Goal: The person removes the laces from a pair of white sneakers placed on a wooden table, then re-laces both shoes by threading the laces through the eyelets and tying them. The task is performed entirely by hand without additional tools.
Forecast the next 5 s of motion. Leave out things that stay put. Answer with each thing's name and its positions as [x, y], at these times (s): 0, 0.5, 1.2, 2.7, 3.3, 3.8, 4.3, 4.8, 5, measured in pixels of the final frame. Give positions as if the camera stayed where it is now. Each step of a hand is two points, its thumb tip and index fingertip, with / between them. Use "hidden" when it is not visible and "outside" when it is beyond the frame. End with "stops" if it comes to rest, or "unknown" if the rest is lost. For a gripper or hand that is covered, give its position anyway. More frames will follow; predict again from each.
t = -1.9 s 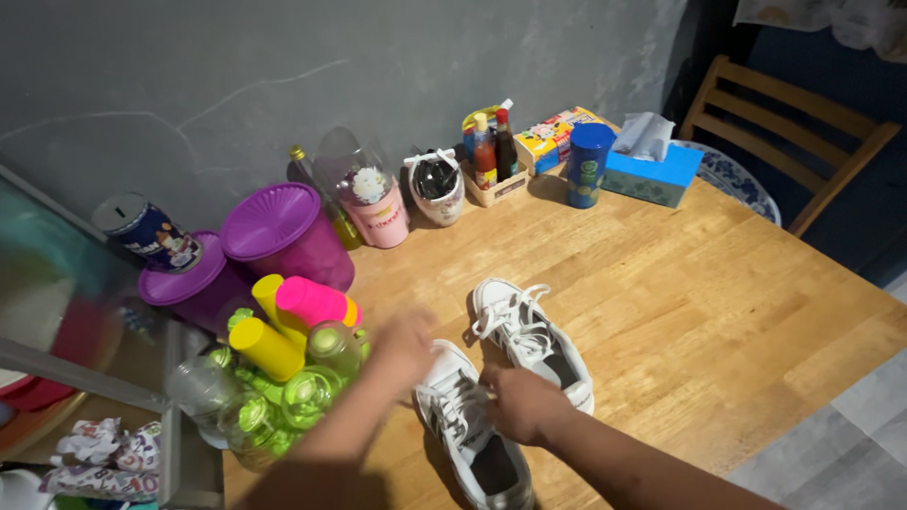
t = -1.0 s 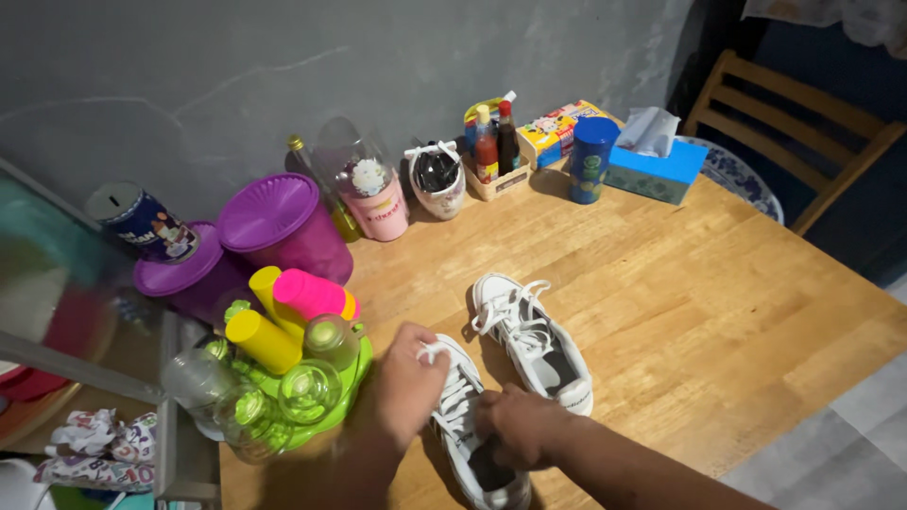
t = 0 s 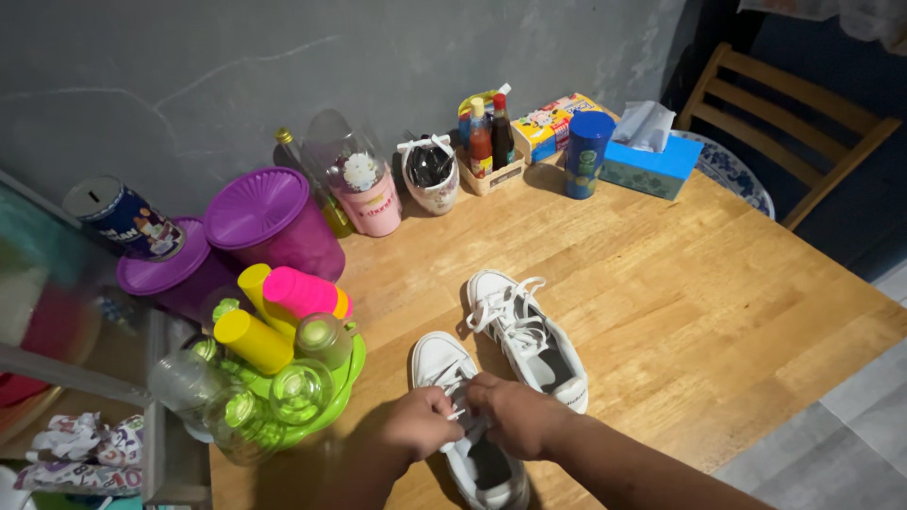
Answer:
left hand: [455, 435]/[447, 427] [470, 422]/[463, 418] [466, 442]/[457, 418] [455, 436]/[439, 424] [455, 433]/[438, 413] [457, 430]/[430, 404] [453, 440]/[442, 429] [432, 438]/[428, 413] [444, 437]/[430, 420]
right hand: [493, 435]/[471, 409] [494, 398]/[496, 406] [500, 392]/[510, 386] [518, 351]/[518, 341] [501, 400]/[493, 393] [549, 335]/[570, 310] [496, 426]/[478, 390] [499, 416]/[481, 388] [498, 417]/[483, 385]

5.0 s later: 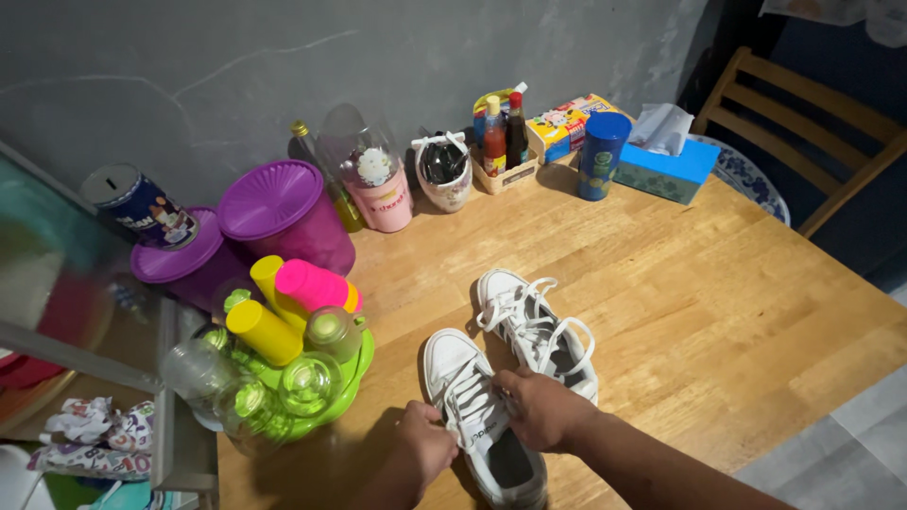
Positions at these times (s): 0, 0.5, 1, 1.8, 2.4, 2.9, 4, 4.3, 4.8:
left hand: [453, 435]/[439, 417] [428, 426]/[421, 417] [439, 419]/[442, 426] [411, 407]/[411, 397] [473, 426]/[469, 417] [476, 424]/[474, 417] [481, 406]/[481, 414] [476, 402]/[470, 407] [483, 405]/[475, 415]
right hand: [511, 416]/[495, 383] [514, 413]/[493, 389] [515, 418]/[491, 390] [523, 417]/[498, 387] [511, 416]/[499, 383] [514, 425]/[491, 401] [507, 423]/[496, 417] [526, 425]/[507, 422] [510, 424]/[504, 422]

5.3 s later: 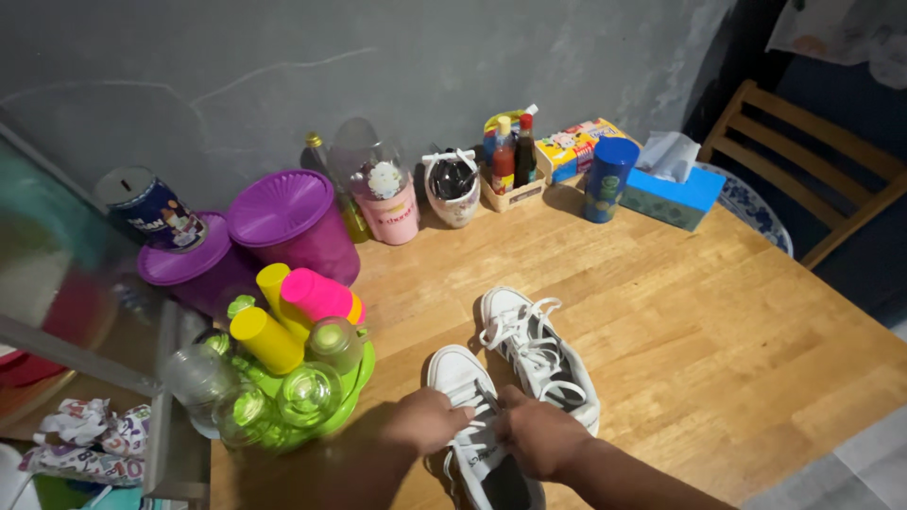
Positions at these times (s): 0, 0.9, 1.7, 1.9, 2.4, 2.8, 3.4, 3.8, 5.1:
white shoelace: [475, 414] [484, 395] [480, 404] [472, 393] [463, 405] [466, 409] [461, 401] [464, 403] [461, 390]
left hand: [466, 404]/[446, 419] [477, 420]/[481, 421] [456, 400]/[470, 379] [484, 422]/[495, 416] [430, 403]/[435, 401] [436, 416]/[413, 381] [477, 452]/[462, 414] [476, 460]/[458, 419] [481, 464]/[465, 422]
right hand: [512, 444]/[507, 449] [510, 437]/[503, 436] [509, 442]/[502, 440] [509, 442]/[499, 441] [512, 434]/[508, 431] [503, 435]/[503, 430] [501, 435]/[490, 430] [497, 383]/[491, 402] [482, 423]/[469, 418]

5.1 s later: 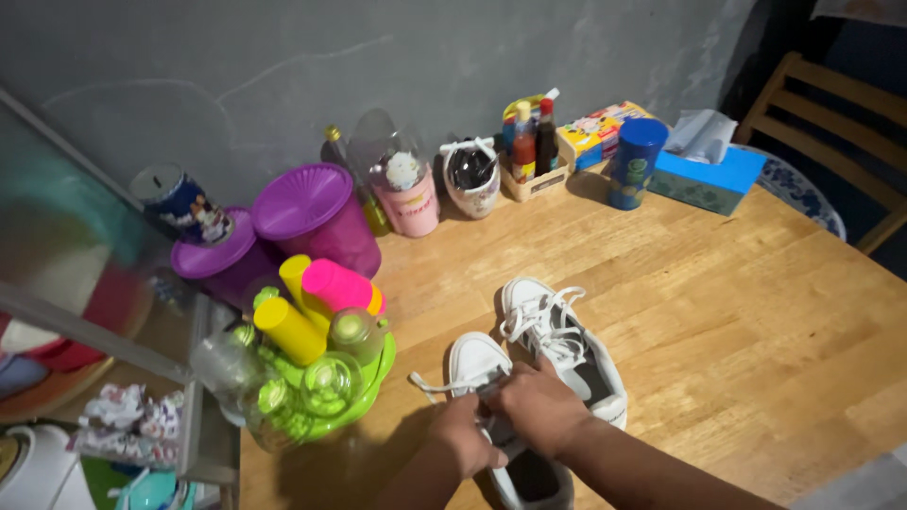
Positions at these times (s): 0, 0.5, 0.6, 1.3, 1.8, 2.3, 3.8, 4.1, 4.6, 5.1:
white shoelace: [482, 387] [504, 388] [502, 394] [508, 386] [509, 385] [515, 394] [511, 389] [514, 389] [516, 391] [519, 394]
left hand: [503, 462]/[486, 419] [500, 455]/[486, 409] [501, 454]/[488, 412] [509, 404]/[501, 407] [505, 398]/[508, 403] [502, 408]/[502, 406] [526, 419]/[515, 404] [527, 421]/[513, 404] [544, 419]/[516, 396] [553, 432]/[516, 390]
right hand: [503, 420]/[490, 415] [597, 308]/[598, 314] [583, 324]/[582, 327] [532, 425]/[516, 392] [526, 415]/[522, 388] [543, 395]/[537, 399] [534, 395]/[536, 409] [533, 374]/[532, 408] [532, 390]/[533, 399] [544, 361]/[552, 374]

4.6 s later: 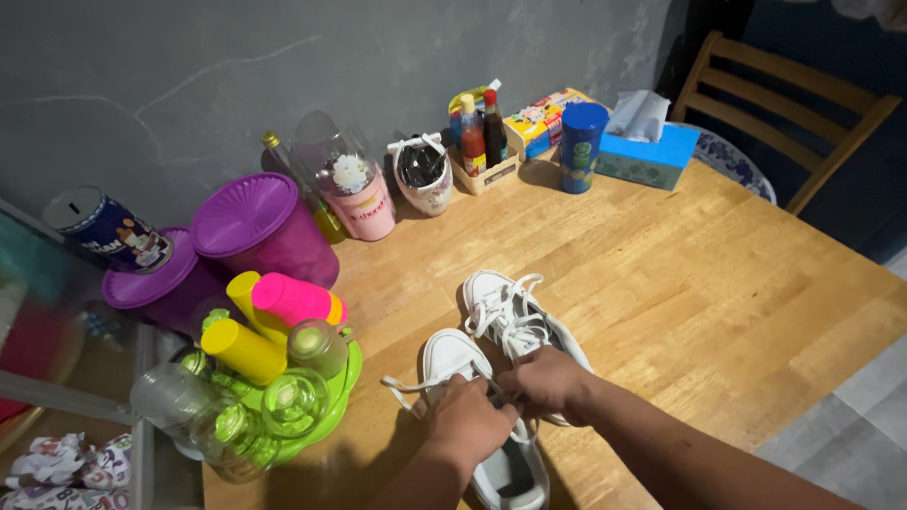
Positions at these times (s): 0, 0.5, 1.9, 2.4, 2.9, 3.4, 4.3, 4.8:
white shoelace: [488, 384] [492, 387] [460, 371] [462, 368] [470, 373] [455, 391] [455, 414] [457, 420]
left hand: [517, 408]/[489, 389] [526, 419]/[488, 383] [521, 387]/[510, 380] [474, 407]/[476, 395] [481, 410]/[486, 398] [471, 429]/[465, 405] [444, 416]/[446, 435] [462, 425]/[463, 440]
right hand: [503, 381]/[506, 390] [513, 351]/[521, 362] [528, 252]/[519, 274] [507, 402]/[486, 380] [499, 413]/[483, 389] [489, 424]/[473, 416] [489, 416]/[482, 415] [485, 431]/[478, 422]

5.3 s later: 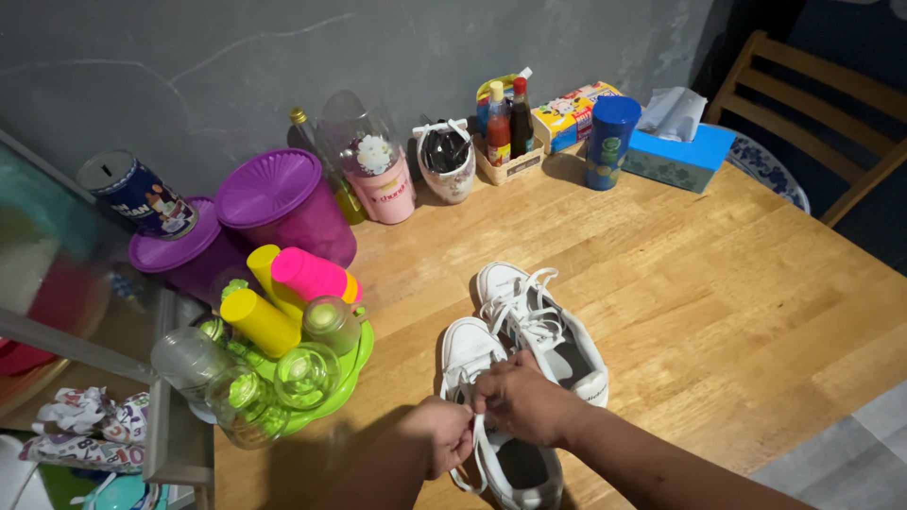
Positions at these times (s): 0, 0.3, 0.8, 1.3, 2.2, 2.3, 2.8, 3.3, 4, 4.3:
white shoelace: [469, 398] [473, 393] [468, 399] [458, 404] [447, 375] [444, 371] [473, 386] [479, 379] stops
left hand: [470, 409]/[475, 416] [459, 408]/[458, 396] [451, 406]/[453, 406] [419, 392]/[422, 393] [372, 313]/[369, 310] [371, 300]/[367, 296] [468, 413]/[454, 388] [484, 425]/[474, 390] stops
right hand: [489, 424]/[485, 415] [473, 408]/[484, 402] [474, 431]/[496, 422] [475, 440]/[497, 414] [528, 421]/[497, 395] [530, 422]/[497, 392] [495, 404]/[484, 390] [493, 382]/[492, 387] [488, 409]/[479, 397] [489, 393]/[490, 382]

